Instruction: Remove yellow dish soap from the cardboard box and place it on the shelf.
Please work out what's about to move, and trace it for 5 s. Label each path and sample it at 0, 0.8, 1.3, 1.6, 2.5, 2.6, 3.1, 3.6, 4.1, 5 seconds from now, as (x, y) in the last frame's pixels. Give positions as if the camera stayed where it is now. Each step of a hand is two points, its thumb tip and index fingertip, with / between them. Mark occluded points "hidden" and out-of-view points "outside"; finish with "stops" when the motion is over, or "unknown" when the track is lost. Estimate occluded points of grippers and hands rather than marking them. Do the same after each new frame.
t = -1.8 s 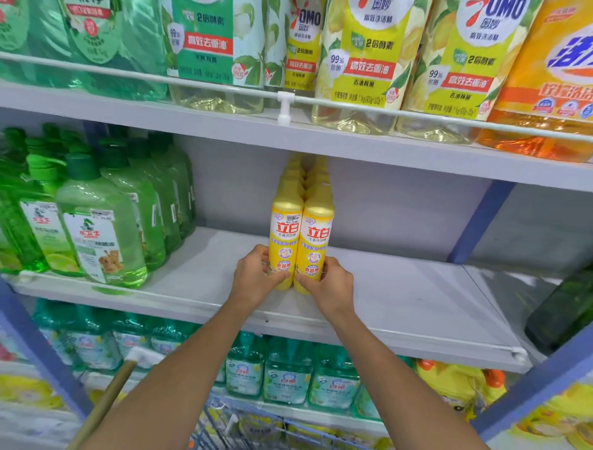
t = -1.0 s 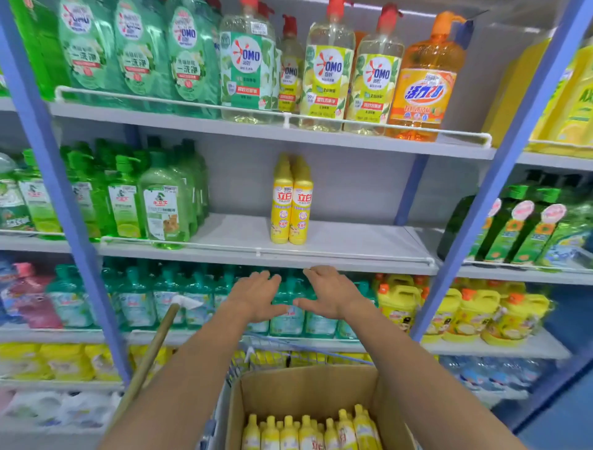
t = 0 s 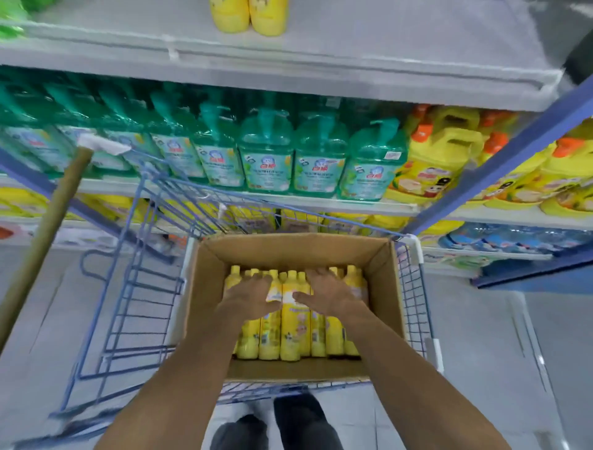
yellow dish soap bottle: (271, 320) (271, 316) (268, 314) (263, 313) outside outside outside outside outside outside
yellow dish soap bottle: (292, 318) (292, 314) (289, 315) (288, 313) outside outside outside outside outside outside
left hand: (281, 302)/(268, 279) (281, 290)/(275, 269) (277, 293)/(268, 283) (275, 304)/(264, 295) outside outside outside outside outside outside
right hand: (294, 292)/(308, 268) (287, 288)/(296, 269) (283, 294)/(292, 282) (278, 298)/(289, 285) outside outside outside outside outside outside

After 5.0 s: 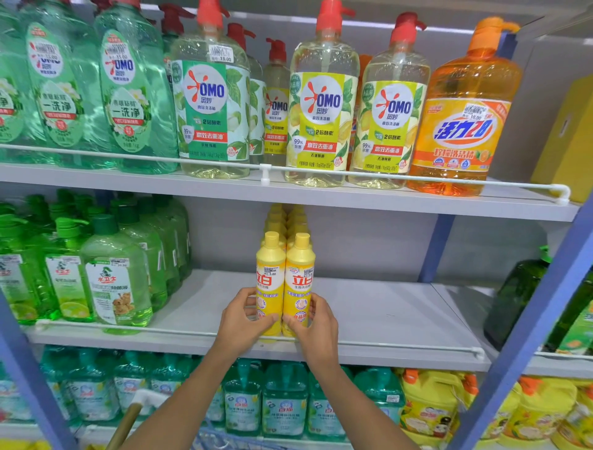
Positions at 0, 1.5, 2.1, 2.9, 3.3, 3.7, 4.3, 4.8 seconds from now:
yellow dish soap bottle: (270, 286) (270, 284) (266, 277) (252, 273) stops
yellow dish soap bottle: (298, 286) (298, 283) (299, 285) (316, 279) stops
left hand: (280, 316)/(263, 294) (278, 309)/(262, 294) (276, 313)/(254, 293) outside outside outside outside outside
right hand: (284, 315)/(305, 296) (285, 314)/(300, 297) (286, 320)/(301, 303) outside outside outside outside outside

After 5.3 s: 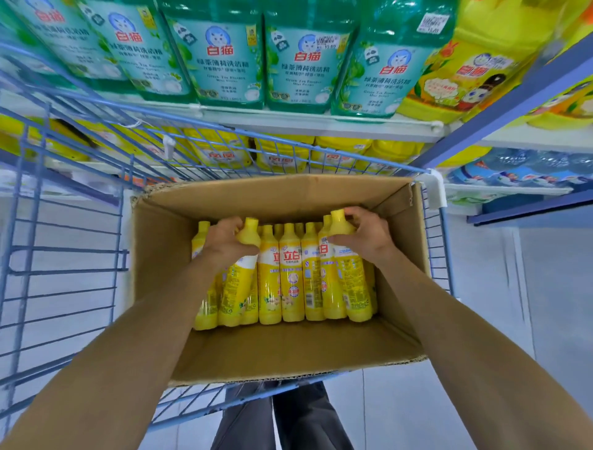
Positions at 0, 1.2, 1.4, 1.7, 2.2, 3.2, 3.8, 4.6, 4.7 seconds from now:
yellow dish soap bottle: (350, 267) hidden hidden hidden hidden hidden hidden outside outside

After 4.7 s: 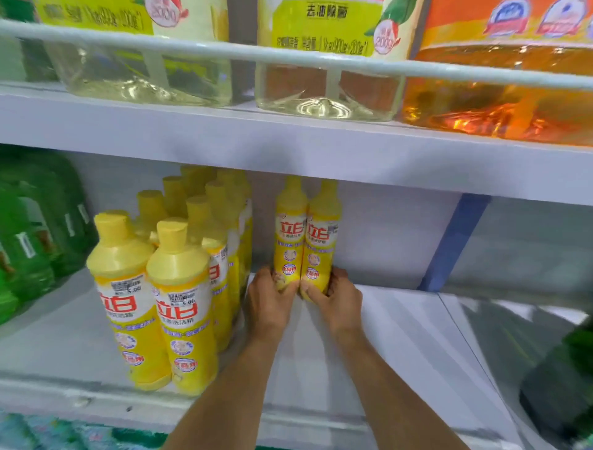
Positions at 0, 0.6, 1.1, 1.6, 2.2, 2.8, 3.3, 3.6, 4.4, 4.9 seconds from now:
yellow dish soap bottle: (290, 234) (289, 231) (291, 229) (290, 228) (296, 214) stops
yellow dish soap bottle: (321, 238) (321, 234) (322, 231) (322, 230) (325, 216) stops
left hand: (299, 282)/(278, 279) (301, 281)/(281, 271) (301, 280)/(282, 268) (300, 279)/(281, 266) (305, 309)/(283, 287) outside outside outside outside outside
right hand: (301, 285)/(319, 273) (304, 280)/(319, 268) (305, 277)/(318, 266) (305, 277)/(319, 265) (316, 303)/(336, 283) outside outside outside outside outside

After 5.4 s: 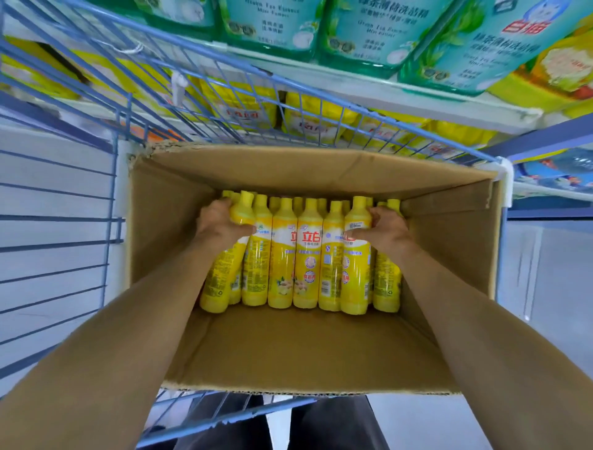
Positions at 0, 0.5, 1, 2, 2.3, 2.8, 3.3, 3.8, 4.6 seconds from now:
yellow dish soap bottle: (228, 255) (280, 248) hidden hidden hidden hidden hidden hidden hidden
yellow dish soap bottle: (357, 257) (365, 255) outside hidden hidden hidden hidden hidden hidden
left hand: (258, 228)/(235, 205) (312, 233)/(288, 184) unknown
right hand: (341, 235)/(362, 215) (362, 255)/(369, 213) outside unknown

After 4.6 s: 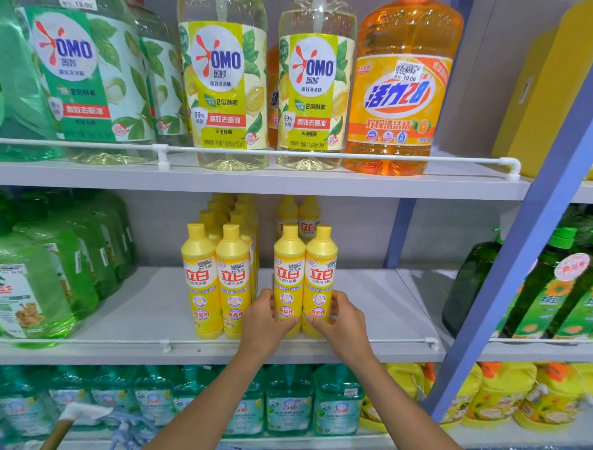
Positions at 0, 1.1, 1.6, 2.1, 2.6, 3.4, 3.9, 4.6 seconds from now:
yellow dish soap bottle: (289, 279) (288, 246) (287, 245) (287, 242) (287, 242) (287, 242) hidden hidden
yellow dish soap bottle: (320, 280) (312, 248) (311, 245) (311, 242) (311, 242) (311, 242) hidden hidden
left hand: (300, 318)/(283, 299) (298, 273)/(284, 266) (297, 273)/(281, 264) (303, 293)/(289, 277) (299, 382)/(278, 341) outside outside outside
right hand: (305, 314)/(321, 293) (304, 272)/(316, 266) (303, 271)/(315, 263) (314, 287)/(321, 270) (313, 367)/(332, 321) outside outside outside

